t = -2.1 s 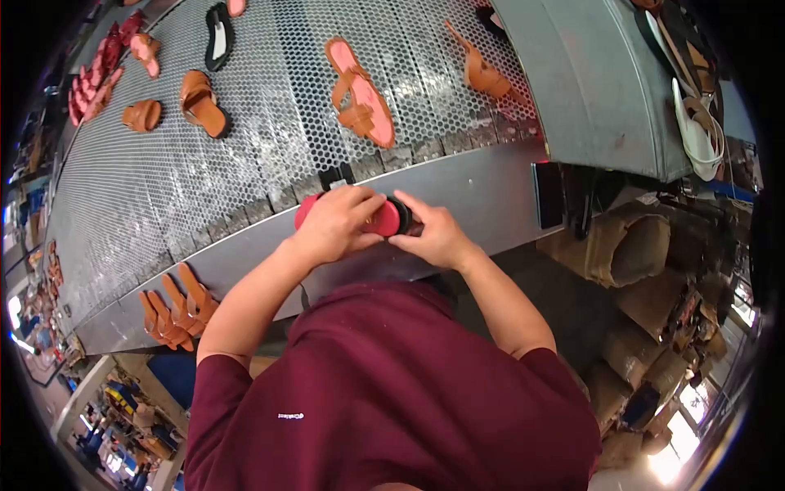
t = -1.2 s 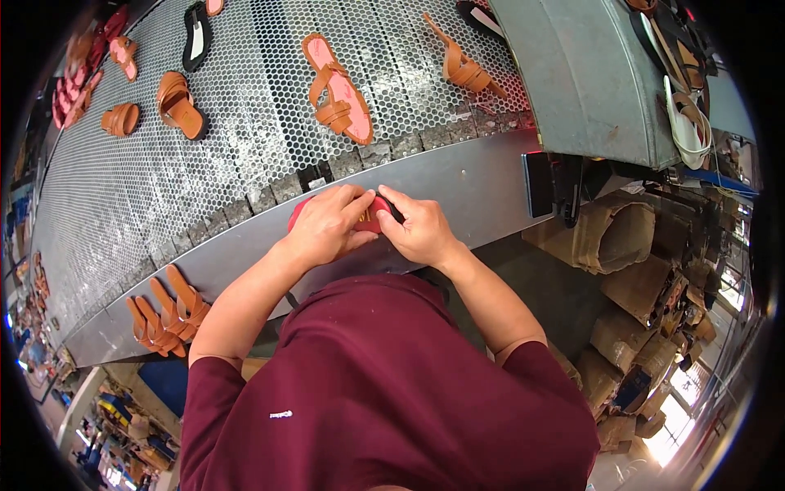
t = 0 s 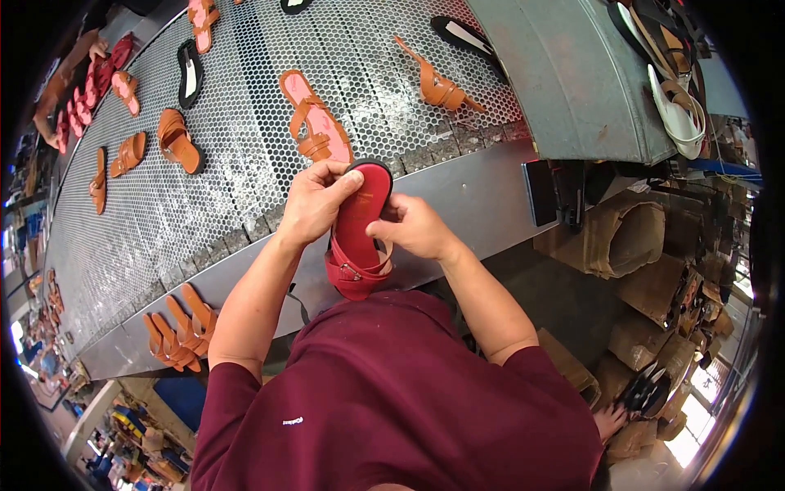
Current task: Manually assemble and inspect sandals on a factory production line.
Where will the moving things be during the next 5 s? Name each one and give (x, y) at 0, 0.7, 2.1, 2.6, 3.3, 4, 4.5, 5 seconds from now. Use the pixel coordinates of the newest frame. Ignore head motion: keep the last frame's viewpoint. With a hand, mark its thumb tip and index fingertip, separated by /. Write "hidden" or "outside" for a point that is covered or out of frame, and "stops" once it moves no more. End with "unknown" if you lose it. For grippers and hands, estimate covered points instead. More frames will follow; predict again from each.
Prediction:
red slide sandal: (361, 230) (391, 217) (399, 198) (403, 193) (439, 198) (328, 3) stops
tan strappy sandal upper: (315, 120) (315, 120) (315, 120) (315, 120) (315, 120) (315, 120) (307, 126) (271, 148)
black sole with white strip: (467, 41) (467, 41) (467, 41) (467, 41) (467, 41) (467, 41) (488, 40) (529, 75)
left hand: (358, 174)/(358, 171) (369, 225)/(370, 222) (394, 231)/(395, 214) (401, 223)/(403, 209) (434, 233)/(432, 216) (352, 117)/(323, 90) (318, 170)/(322, 147) (236, 150)/(236, 143)
right hand: (368, 224)/(361, 210) (390, 209)/(379, 202) (408, 215)/(397, 189) (411, 209)/(400, 186) (442, 207)/(430, 177) (469, 210)/(471, 192) (487, 88)/(511, 63) (512, 115)/(530, 103)

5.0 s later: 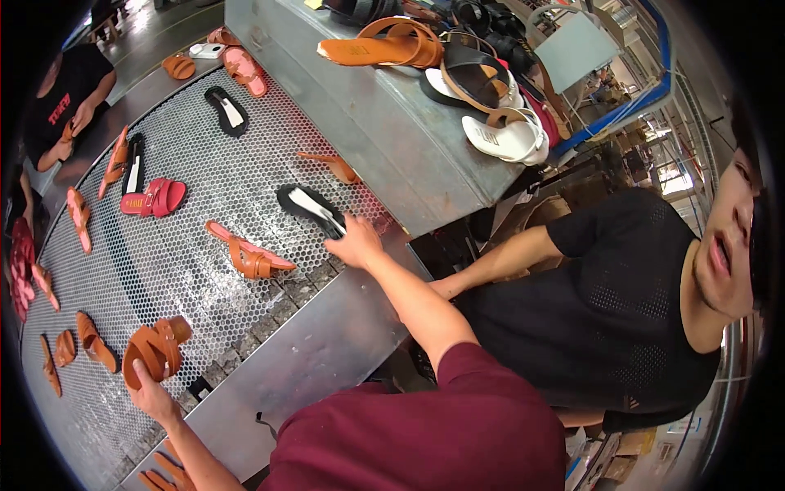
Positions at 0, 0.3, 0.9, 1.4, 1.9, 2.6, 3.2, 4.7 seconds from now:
tan strappy sandal upper: (156, 351) (208, 368) (281, 384) (332, 342) (386, 321) (375, 312) (331, 337) (333, 339)
black sole with white strip: (314, 212) (357, 310) (304, 359) (293, 347) (303, 345) (300, 330) (303, 349) (333, 337)
left hand: (133, 363)/(132, 354) (165, 382)/(159, 369) (236, 383)/(231, 372) (258, 341)/(239, 335) (264, 333)/(246, 327) (241, 313)/(247, 307) (282, 338)/(270, 311) (312, 322)/(305, 310)
right hand: (329, 243)/(346, 217) (368, 341)/(385, 309) (320, 360)/(312, 343) (350, 350)/(344, 347) (389, 330)/(385, 331) (378, 319)/(373, 314) (346, 349)/(341, 348) (348, 350)/(345, 349)

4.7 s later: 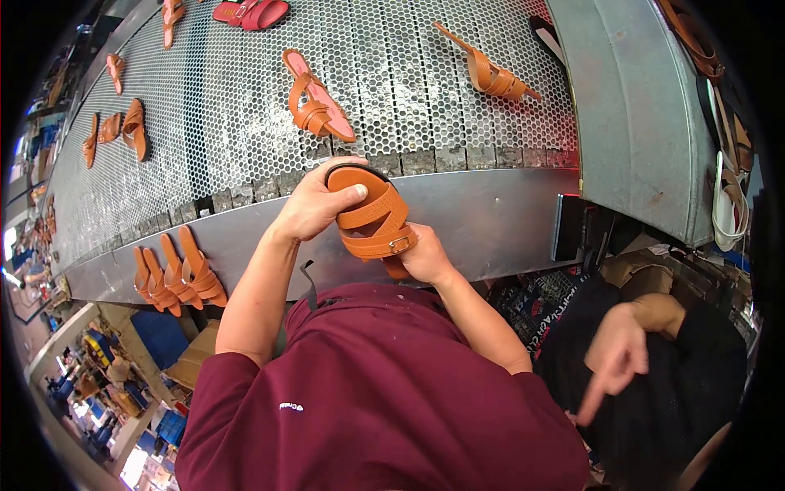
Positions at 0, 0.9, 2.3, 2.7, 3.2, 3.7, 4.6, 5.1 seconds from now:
tan strappy sandal upper: (372, 218) (394, 220) (413, 217) (430, 217) (451, 219) (458, 216) (492, 220) (501, 209)
black sole with white strip: (365, 214) (387, 216) hidden (448, 220) (467, 223) (474, 221) (509, 213) (512, 204)
left hand: (362, 184)/(365, 167) (357, 198)/(361, 201) (449, 242)/(466, 209) (452, 242)/(473, 208) (461, 244)/(485, 209) (469, 242)/(493, 208) (524, 189)/(517, 182) (521, 156)/(513, 153)
right hand: (383, 242)/(381, 239) (408, 236)/(400, 239) (458, 229)/(462, 216) (474, 244)/(483, 206) (484, 252)/(490, 205) (488, 249)/(496, 204) (539, 190)/(535, 181) (514, 209)/(501, 208)

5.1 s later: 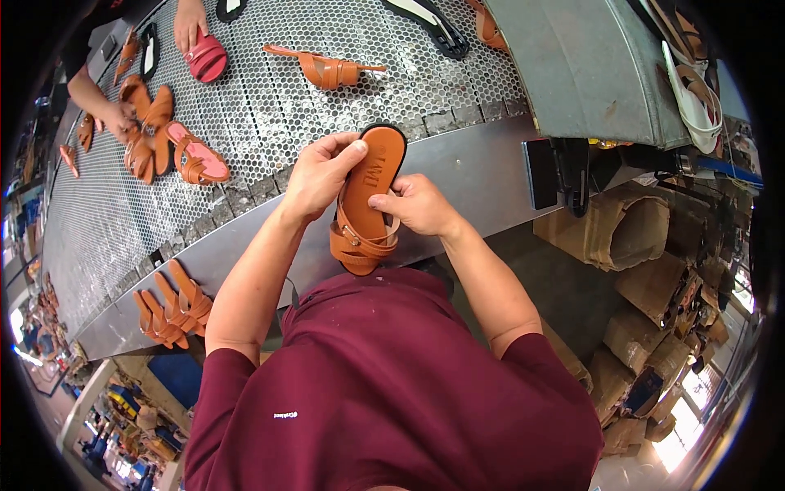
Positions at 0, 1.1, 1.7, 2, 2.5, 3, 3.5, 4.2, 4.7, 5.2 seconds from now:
tan strappy sandal upper: (369, 200) (389, 191) (385, 131) outside stops
black sole with white strip: (372, 194) (391, 184) hidden hidden hidden hidden hidden hidden hidden hidden
tan strappy sandal upper: (196, 156) (196, 156) (196, 156) (196, 156) (201, 159) (335, 211) (442, 225) (466, 162) (440, 172) (446, 168)
black sole with white strip: (427, 23) (427, 23) (427, 23) (427, 23) (414, 15) (418, 178) (412, 176) (415, 170) (424, 166) (439, 164)
left hand: (361, 144)/(365, 140) (361, 202)/(368, 202) (389, 180)/(391, 160) (313, 55)/(298, 50) (213, 181)/(193, 175) (298, 233)/(302, 219) (384, 177)/(377, 177) (380, 133)/(383, 133) (417, 146)/(401, 117) (427, 137)/(418, 118)
right hand: (373, 199)/(366, 200) (395, 205)/(379, 194) (446, 162)/(428, 158) (447, 158)/(449, 145) (425, 61)/(444, 37) (435, 227)/(451, 188) (478, 214)/(464, 202) (475, 190)/(465, 184) (453, 198)/(450, 197) (458, 196)/(455, 194)

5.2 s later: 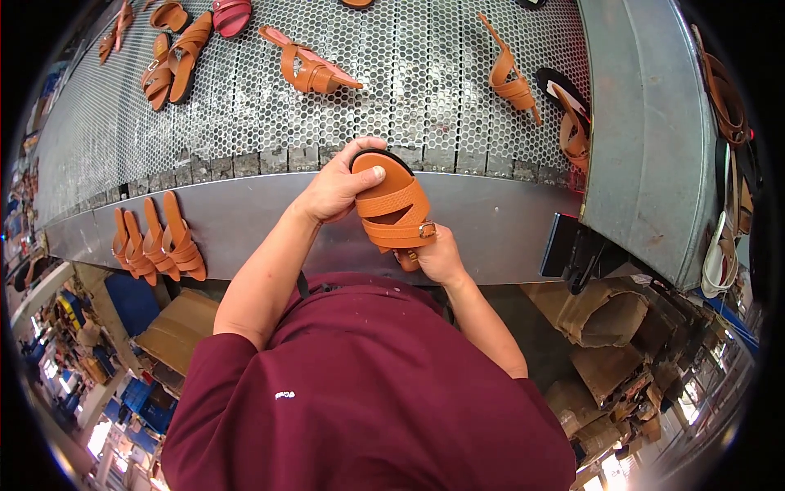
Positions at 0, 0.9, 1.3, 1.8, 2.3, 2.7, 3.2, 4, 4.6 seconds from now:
tan strappy sandal upper: (394, 207) (392, 215) (406, 218) (413, 223) (414, 234) (426, 221) (430, 224) (452, 223) (462, 236)
black sole with white strip: (391, 200) (389, 209) (403, 212) (409, 218) (420, 224) (432, 216) (439, 227) (469, 228) (488, 236)
left hand: (382, 170)/(384, 145) (385, 184)/(381, 176) (384, 183)/(385, 180) (382, 200)/(379, 200) (393, 193)/(386, 196) (414, 217)/(416, 189) (454, 253)/(480, 225) (471, 254)/(500, 220) (511, 228)/(514, 203)
right hand: (401, 238)/(399, 235) (408, 232)/(404, 236) (419, 239)/(411, 237) (432, 242)/(420, 237) (436, 249)/(435, 239) (464, 237)/(470, 235) (470, 260)/(485, 223) (491, 261)/(499, 219) (526, 239)/(525, 211)

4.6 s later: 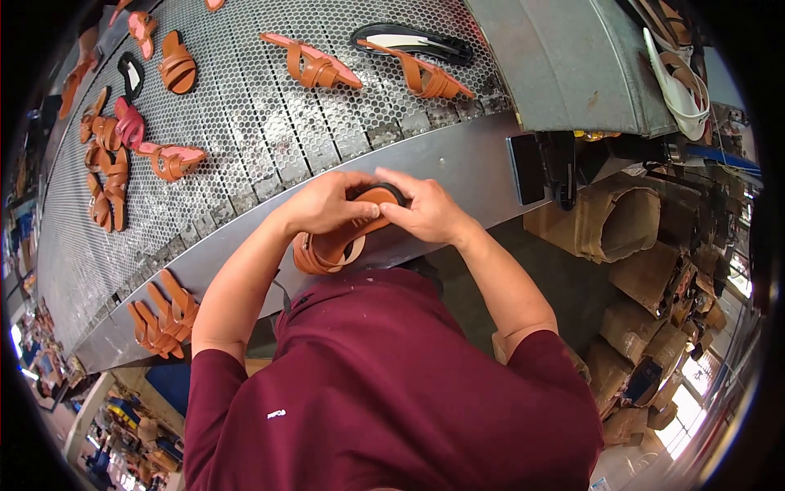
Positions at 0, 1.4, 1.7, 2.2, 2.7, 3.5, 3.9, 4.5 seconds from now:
tan strappy sandal upper: (345, 228) (399, 188) (399, 190) (364, 169) (209, 32) stops
black sole with white strip: (351, 221) (401, 184) (400, 186) (363, 167) hidden hidden hidden hidden
tan strappy sandal upper: (169, 160) (169, 160) (169, 160) (169, 160) (169, 160) (151, 263) (140, 349) (150, 330)
tan strappy sandal upper: (313, 64) (313, 64) (313, 64) (313, 64) (313, 64) (298, 90) (271, 230) (165, 289)
left hand: (369, 204)/(368, 176) (368, 199)/(377, 194) (367, 197)/(375, 197) (359, 209)/(361, 194) (233, 108)/(208, 102) (144, 318)/(142, 306) (160, 377)/(154, 371) (166, 356)/(169, 354)
right hand: (387, 207)/(380, 178) (397, 184)/(386, 179) (396, 185)/(384, 178) (385, 156)/(374, 154) (389, 194)/(392, 166) (330, 104)/(318, 97) (309, 231)/(295, 218) (198, 287)/(190, 270)

